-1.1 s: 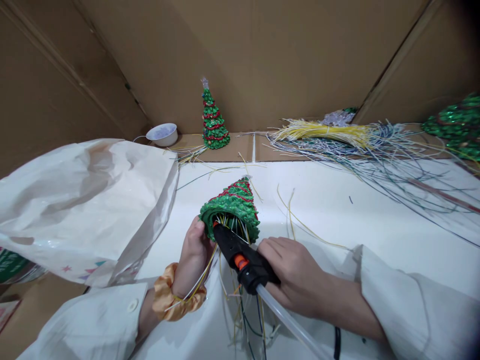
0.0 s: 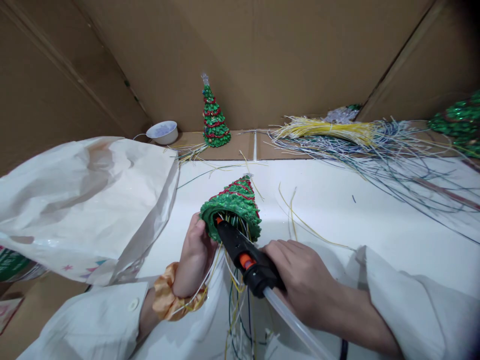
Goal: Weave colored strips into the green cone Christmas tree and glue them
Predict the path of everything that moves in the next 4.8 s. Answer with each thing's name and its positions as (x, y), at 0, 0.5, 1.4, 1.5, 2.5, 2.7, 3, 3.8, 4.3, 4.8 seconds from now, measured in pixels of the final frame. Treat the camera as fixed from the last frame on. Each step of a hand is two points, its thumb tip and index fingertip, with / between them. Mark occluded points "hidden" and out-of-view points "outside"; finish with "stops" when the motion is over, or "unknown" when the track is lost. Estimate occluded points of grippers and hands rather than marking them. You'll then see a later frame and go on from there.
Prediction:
black and orange hot glue gun: (248, 259) (247, 261) (247, 261) (247, 261) (252, 246) (252, 241) (249, 240) (251, 245) (250, 248) (250, 254)
left hand: (203, 216)/(212, 217) (204, 216)/(215, 215) (204, 218)/(215, 217) (205, 217)/(216, 215) (203, 216)/(217, 215) (204, 217)/(216, 215) (208, 217)/(216, 217) (207, 218)/(216, 219) (207, 220)/(212, 228) (206, 221)/(212, 231)
right hand: (263, 272)/(264, 269) (262, 277)/(258, 269) (265, 274)/(263, 270) (265, 275)/(261, 269) (264, 269)/(265, 267) (262, 264)/(263, 260) (256, 262)/(262, 260) (258, 267)/(261, 264) (258, 269)/(262, 260) (261, 269)/(264, 265)

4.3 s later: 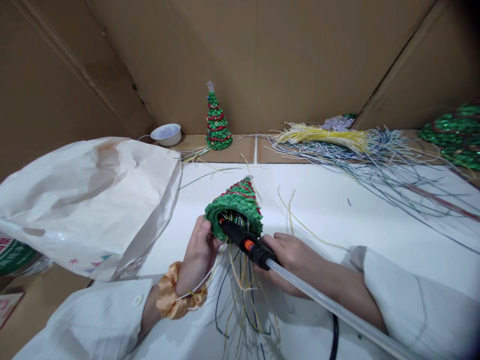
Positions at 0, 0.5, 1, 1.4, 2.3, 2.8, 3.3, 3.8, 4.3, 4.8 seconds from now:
green cone Christmas tree with trailing strips: (236, 207) (236, 208) (236, 209) (236, 210) (241, 214) stops
black and orange hot glue gun: (251, 246) (250, 251) (251, 253) (248, 262) (253, 271) (252, 271) (251, 268) stops
left hand: (210, 219)/(214, 226) (208, 220)/(214, 229) (211, 221)/(215, 227) (211, 223)/(216, 227) (214, 224)/(222, 224) stops
right hand: (258, 266)/(262, 258) (261, 265)/(264, 262) (262, 267)/(264, 260) (262, 274)/(267, 266) (268, 277)/(271, 267) (269, 276)/(275, 269) (266, 278)/(271, 269) (268, 281)/(269, 273) (272, 276)/(274, 270) (270, 277)/(274, 272)

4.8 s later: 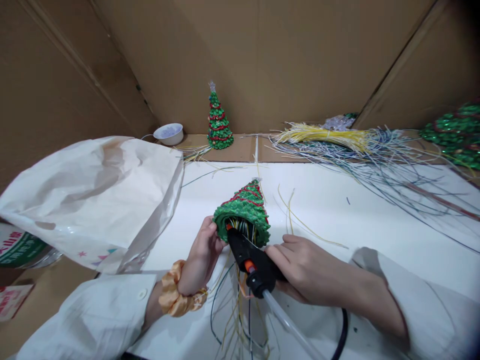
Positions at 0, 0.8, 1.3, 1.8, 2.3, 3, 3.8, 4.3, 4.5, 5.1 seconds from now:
black and orange hot glue gun: (253, 262) (252, 263) (253, 259) (254, 261) (253, 263) (255, 262) (256, 258) (256, 260) (256, 258) (261, 246)
right hand: (269, 271)/(272, 267) (265, 269)/(271, 263) (268, 265)/(274, 259) (267, 269)/(273, 261) (265, 269)/(272, 261) (268, 266)/(273, 259) (270, 264)/(275, 253) (268, 265)/(275, 258) (269, 264)/(276, 255) (275, 258)/(280, 259)

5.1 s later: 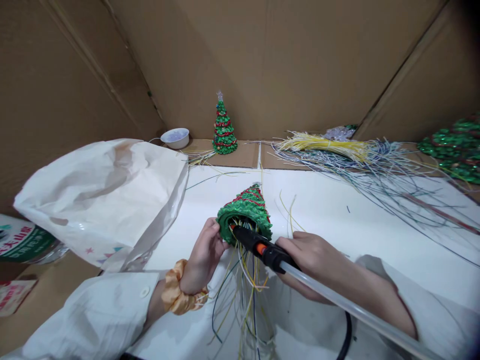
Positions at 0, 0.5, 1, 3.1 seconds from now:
black and orange hot glue gun: (263, 249) (275, 242) (339, 216) (340, 214)
left hand: (220, 222)/(222, 228) (220, 223)/(225, 220) (220, 221)/(220, 228) (220, 217)/(220, 217)
right hand: (277, 262)/(281, 263) (283, 266)/(291, 269) (334, 242)/(319, 242) (347, 223)/(327, 234)

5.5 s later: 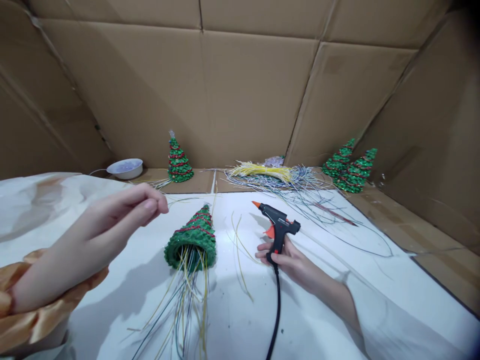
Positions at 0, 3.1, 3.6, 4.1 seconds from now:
black and orange hot glue gun: (279, 224) (274, 234) stops
thin pale yellow strip: (239, 258) (305, 206) hidden hidden
right hand: (271, 255)/(268, 237) (329, 197)/(326, 200) unknown

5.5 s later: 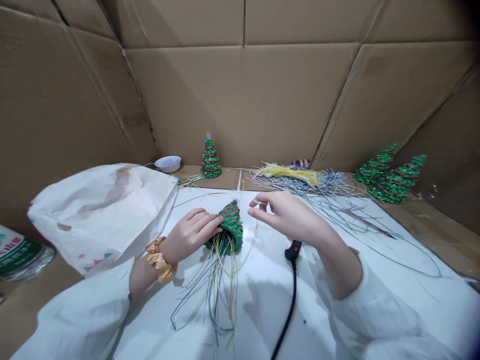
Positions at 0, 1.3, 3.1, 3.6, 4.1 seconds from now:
green cone Christmas tree with trailing strips: (227, 228) (226, 224) (217, 217) (215, 223) (216, 221)
left hand: (217, 230)/(225, 221) (222, 229)/(229, 226) (210, 259)/(212, 261) unknown
right hand: (250, 210)/(252, 212) (225, 220)/(237, 218) (257, 183)/(261, 193) (262, 182)/(276, 195) (265, 179)/(277, 194)

